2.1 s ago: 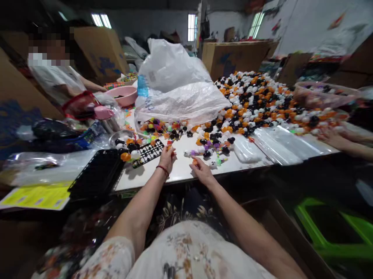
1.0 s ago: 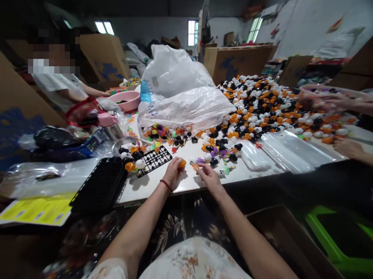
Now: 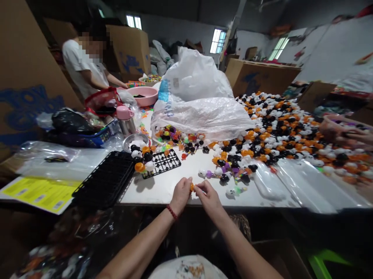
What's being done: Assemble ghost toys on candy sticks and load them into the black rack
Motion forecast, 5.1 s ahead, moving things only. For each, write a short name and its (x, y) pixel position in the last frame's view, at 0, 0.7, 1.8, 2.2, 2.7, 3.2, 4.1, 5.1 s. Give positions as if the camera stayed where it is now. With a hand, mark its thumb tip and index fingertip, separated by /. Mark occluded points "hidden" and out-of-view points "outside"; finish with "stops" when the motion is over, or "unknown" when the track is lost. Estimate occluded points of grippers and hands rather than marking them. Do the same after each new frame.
orange ghost head: (191, 187) (200, 181) (228, 155) (228, 155) (228, 155) (228, 155) (228, 155) hidden
candy stick with red base: hidden hidden (215, 167) (220, 175) (214, 172) (213, 179) (234, 171) hidden
black ghost head: hidden hidden hidden (203, 146) (207, 168) (209, 177) hidden hidden
candy stick with green base: hidden hidden hidden hidden hidden hidden (190, 148) (243, 180)
left hand: (192, 177)/(189, 187) (193, 175)/(189, 186) (206, 155)/(209, 152) (208, 151)/(206, 147) (208, 159)/(205, 167) (210, 169)/(207, 176) (189, 149)/(188, 151) (227, 148)/(228, 145)
right hand: (194, 187)/(197, 191) (200, 186)/(197, 189) (216, 171)/(213, 159) (222, 179)/(219, 169) (215, 176)/(212, 172) (215, 181)/(210, 184) (215, 174)/(213, 169) (242, 181)/(239, 172)

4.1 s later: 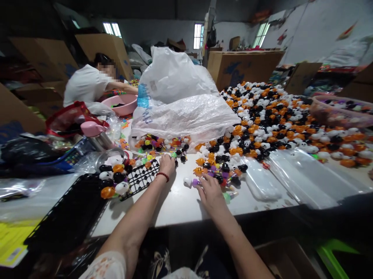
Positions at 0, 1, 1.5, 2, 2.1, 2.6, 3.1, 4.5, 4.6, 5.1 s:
candy stick with green base: (173, 156) (226, 193) (210, 197) (196, 202) (192, 191) (192, 196) (189, 213) hidden hidden hidden
white ghost head: hidden hidden hidden (171, 172) (171, 173) (172, 199) (182, 211) (160, 190) (156, 194) (168, 198)
candy stick with orange base: hidden hidden hidden hidden hidden (173, 181) (175, 180) hidden hidden (177, 197)
left hand: (172, 158)/(172, 159) (212, 151)/(213, 147) unknown
right hand: (199, 186)/(197, 179) (224, 195)/(221, 183) unknown

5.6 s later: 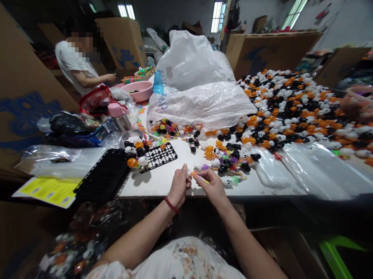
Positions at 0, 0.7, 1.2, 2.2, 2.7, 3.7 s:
white ghost head: (188, 175) (187, 175) (185, 175) (190, 179) (190, 183) (184, 176)
candy stick with orange base: (195, 175) (191, 182) (192, 178) (196, 182) (194, 186) (199, 179)
right hand: (195, 176)/(198, 177) (190, 182)/(193, 186) (196, 180)/(195, 182) (195, 184)/(193, 185) (194, 186)/(196, 186) (196, 183)/(198, 177)

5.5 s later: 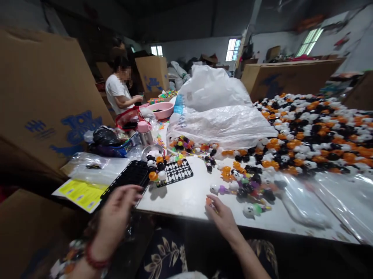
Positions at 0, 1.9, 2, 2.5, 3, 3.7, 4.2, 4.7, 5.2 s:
candy stick with orange base: (209, 201) (211, 200) (213, 199) (213, 207) (215, 212) (212, 212) hidden hidden hidden
orange ghost head: hidden (212, 162) (204, 172) (201, 200) (208, 207) (206, 208) hidden hidden hidden
candy stick with black base: hidden hidden hidden hidden hidden (210, 169) (208, 160) (217, 180) (232, 200)
left hand: (154, 192)/(155, 193) (218, 154)/(213, 160) (207, 161)/(204, 169) (200, 188)/(201, 197) (207, 195)/(207, 203) (204, 196)/(205, 205) (209, 171)/(213, 165) (210, 172)/(209, 176) (242, 158)/(242, 158)
right hand: (207, 205)/(207, 197) (208, 195)/(206, 188) (214, 202)/(209, 197) (215, 210)/(212, 204) (216, 213)/(217, 208) (212, 207)/(213, 214) (232, 184)/(231, 177) (219, 188)/(217, 174) unknown

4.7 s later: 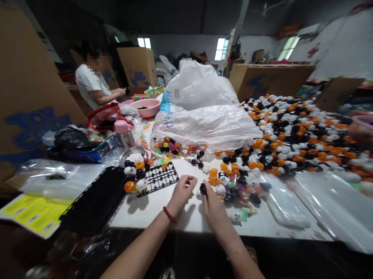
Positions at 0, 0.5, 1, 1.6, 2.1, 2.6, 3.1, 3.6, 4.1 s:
candy stick with black base: (203, 188) (219, 211) (239, 239) (227, 214) (226, 222) (225, 223) (224, 227) (226, 205) hidden
black ghost head: hidden hidden (217, 149) (213, 201) (216, 212) (212, 211) (214, 216) (216, 197) hidden
left hand: (196, 179)/(195, 182) (229, 161)/(229, 161) (224, 154)/(222, 152) (215, 189)/(218, 196) (215, 198)/(218, 203) (210, 195)/(214, 202) (213, 201)/(216, 207) (206, 195)/(213, 199) (209, 173)/(211, 169)

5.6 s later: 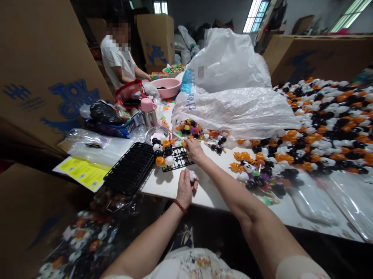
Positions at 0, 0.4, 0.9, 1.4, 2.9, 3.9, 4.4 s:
candy stick with orange base: (185, 144) (201, 179) (200, 179) (199, 180) hidden hidden hidden
black ghost toy on stick: hidden hidden hidden hidden (209, 178) (263, 207) hidden
left hand: (188, 169)/(191, 174) (187, 168)/(191, 174) (186, 147)/(183, 142) (189, 163)/(190, 162) (204, 180)/(207, 171) (248, 153)/(247, 150) unknown
right hand: (188, 147)/(185, 142) (206, 180)/(203, 176) unknown

